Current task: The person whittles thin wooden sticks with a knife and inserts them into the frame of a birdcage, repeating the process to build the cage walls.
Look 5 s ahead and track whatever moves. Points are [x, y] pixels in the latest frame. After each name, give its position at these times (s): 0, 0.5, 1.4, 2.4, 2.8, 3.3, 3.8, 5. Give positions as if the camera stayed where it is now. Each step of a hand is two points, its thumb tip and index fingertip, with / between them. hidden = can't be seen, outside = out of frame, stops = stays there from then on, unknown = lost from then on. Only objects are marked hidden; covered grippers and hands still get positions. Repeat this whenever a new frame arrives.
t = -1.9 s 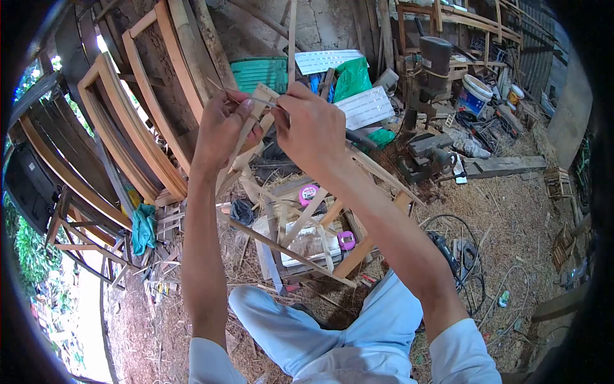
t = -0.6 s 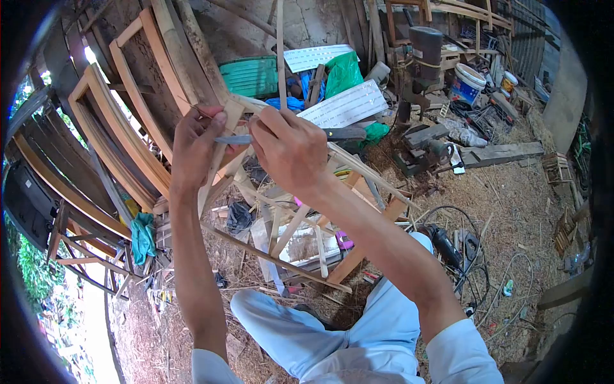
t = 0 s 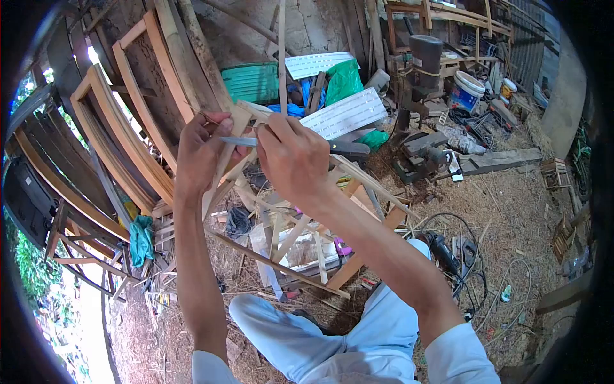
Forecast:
knife with black handle: [293, 145] [292, 147] [270, 194] [272, 234] [278, 239] [277, 236] [274, 236] [267, 229]
thin wooden stick: hidden hidden [194, 164] [221, 251] [221, 251] [226, 251] [222, 252] [224, 234]
left hand: [231, 116]/[233, 115] [226, 120]/[226, 116] [207, 154]/[207, 153] [231, 243]/[229, 245] [233, 245]/[230, 245] [230, 246]/[227, 244] [230, 247]/[226, 245] [225, 231]/[222, 228]
right hand: [265, 146]/[267, 139] [262, 143]/[261, 134] [237, 191]/[227, 162] [246, 232]/[248, 230] [256, 234]/[253, 239] [252, 232]/[248, 232] [248, 232]/[245, 232] [246, 219]/[241, 221]

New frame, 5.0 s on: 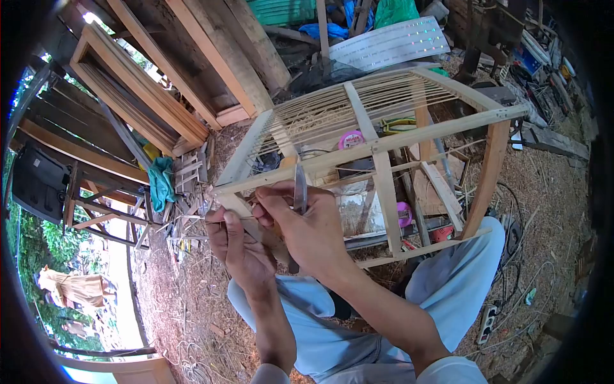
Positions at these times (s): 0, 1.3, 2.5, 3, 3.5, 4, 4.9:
wooden birdcage frame: [363, 161] [370, 162] [375, 161] [383, 157] [381, 155] [395, 162] [395, 158]
knife with black handle: [299, 209] [301, 228] [414, 231] [385, 178] [398, 133] [537, 168] [525, 155]
thin wooden stick: [225, 218] [237, 224] [242, 188] [254, 177] [262, 163] [286, 146] [258, 147]
left hand: [228, 212]/[223, 204] [235, 211]/[236, 210] [230, 187]/[232, 178] [239, 168]/[242, 163] [236, 155]/[241, 149] [251, 142]/[257, 135] [244, 141]/[249, 133]
right hand: [261, 193]/[255, 194] [268, 197]/[273, 201] [350, 211]/[359, 191] [335, 173]/[312, 158] [365, 163]/[351, 151] [480, 161]/[475, 142] [458, 146]/[452, 133]

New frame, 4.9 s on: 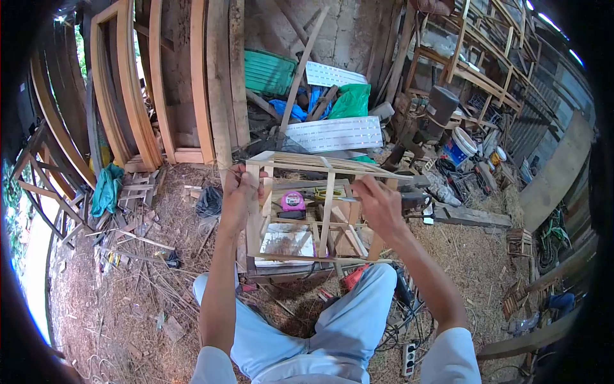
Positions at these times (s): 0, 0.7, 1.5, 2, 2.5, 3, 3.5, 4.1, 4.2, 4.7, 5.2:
wooden birdcage frame: [324, 204] [320, 204] [318, 145] [312, 161] [324, 163] [329, 166] stops
knife with black handle: [398, 197] [414, 193] [360, 208] [357, 215] [351, 229] [351, 247] [290, 269] [252, 279] [252, 278] [225, 270] [261, 257]
thin wooden stick: [254, 176] [256, 179] hidden hidden [309, 222] [304, 250] hidden hidden hidden hidden hidden
thin wooden stick: hidden hidden hidden hidden hidden hidden hidden [221, 289] [226, 290] [204, 262] [173, 203]
left hand: [249, 169]/[250, 166] [249, 166]/[249, 160] [379, 121]/[380, 113] [359, 135]/[357, 136] [326, 211]/[329, 203] [306, 253]/[305, 245] [156, 272]/[158, 267] [234, 286]/[235, 288] [237, 285]/[237, 288] [203, 250]/[205, 250] [164, 194]/[165, 192]
right hand: [360, 194]/[357, 186] [394, 190]/[392, 175] [352, 208]/[355, 204] [342, 222]/[345, 216] [343, 225]/[348, 217] [347, 250]/[344, 238] [237, 291]/[239, 285] [248, 288]/[247, 283] [248, 286]/[247, 282] [217, 267]/[217, 266] [247, 260]/[245, 256]

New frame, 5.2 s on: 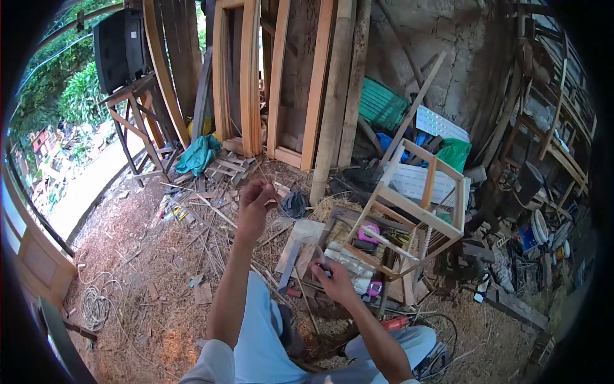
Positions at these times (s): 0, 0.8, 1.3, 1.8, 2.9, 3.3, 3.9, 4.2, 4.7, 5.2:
knife with black handle: [326, 268] [365, 266] [366, 267] [372, 275] [373, 277] [356, 280] [366, 285] [371, 288] [358, 290] [366, 294]
thin wooden stick: [272, 194] [333, 261] [331, 264] [337, 263] [338, 269] [346, 269] [346, 274] [335, 266] [358, 276] [342, 271]
left hand: [268, 183]/[269, 182] [325, 265]/[330, 266] [323, 263]/[324, 260] [324, 256]/[325, 256] [320, 262]/[321, 260] [329, 265]/[332, 262] [319, 269]/[325, 267] [310, 261]/[314, 258] [334, 275]/[339, 272] [318, 267]/[323, 264]
right hand: [313, 266]/[313, 262] [355, 257]/[353, 260] [353, 269]/[354, 269] [370, 270]/[373, 260] [375, 268]/[364, 272] [356, 269]/[347, 264] [367, 272]/[356, 273] [369, 278]/[358, 280] [357, 270]/[344, 272] [365, 276]/[354, 275]

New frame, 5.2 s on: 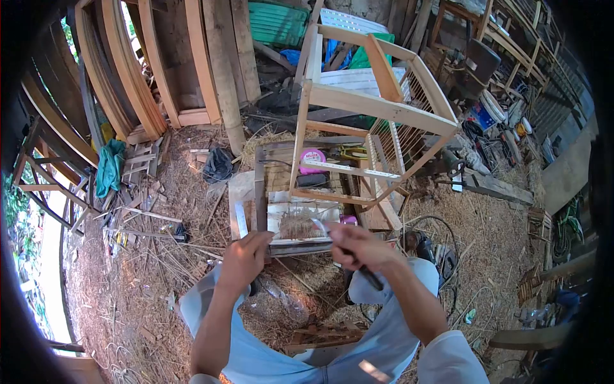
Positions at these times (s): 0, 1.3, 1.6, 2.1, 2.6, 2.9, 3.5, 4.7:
knife with black handle: [345, 252] [356, 243] [336, 264] [390, 223] [337, 253] [343, 253] [372, 240] [368, 237]
thin wooden stick: [299, 231] [306, 243] [331, 239] [289, 243] [332, 234] [325, 238] [258, 234] [286, 229]
left hand: [266, 242]/[270, 235] [269, 255]/[274, 248] [283, 252]/[288, 246] [250, 250]/[255, 247] [291, 250]/[299, 240] [279, 255]/[292, 244] [217, 248]/[226, 240] [245, 244]/[253, 235]
right hand: [333, 229]/[317, 232] [346, 217]/[333, 226] [325, 233]/[308, 240] [376, 202]/[363, 210] [329, 228]/[311, 230] [330, 231]/[315, 239] [371, 205]/[355, 214] [359, 207]/[343, 212]

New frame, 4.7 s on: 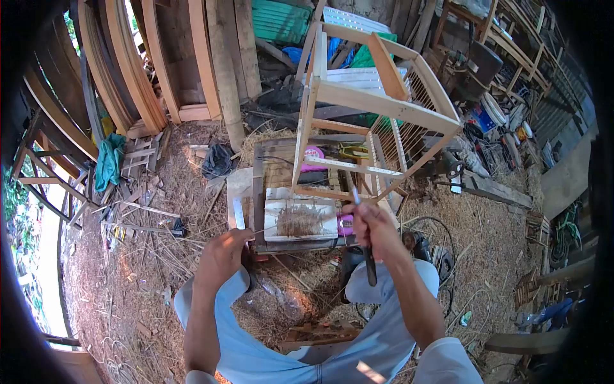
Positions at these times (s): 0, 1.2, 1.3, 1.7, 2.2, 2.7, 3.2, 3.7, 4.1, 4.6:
knife with black handle: [365, 235] [342, 250] [345, 251] [342, 256] [345, 249] [339, 256] [355, 248] [350, 247] [373, 237] [343, 252]
thin wooden stick: [283, 226] [317, 238] [311, 238] [301, 236] [314, 238] [317, 239] [278, 224] [308, 229] [262, 214] [320, 242]
left hand: [242, 240]/[249, 230] [277, 252]/[286, 242] [273, 253]/[282, 243] [262, 240]/[266, 234] [278, 247]/[286, 239] [280, 252]/[292, 240] [237, 235]/[246, 227] [264, 250]/[278, 235] [221, 232]/[226, 225] [294, 254]/[298, 251]
right hand: [356, 205]/[340, 209] [328, 223]/[316, 232] [331, 222]/[320, 232] [333, 226]/[319, 233] [331, 220]/[317, 223] [324, 229]/[314, 240] [345, 219]/[330, 222] [342, 212]/[326, 220] [373, 202]/[359, 203] [331, 228]/[317, 236]

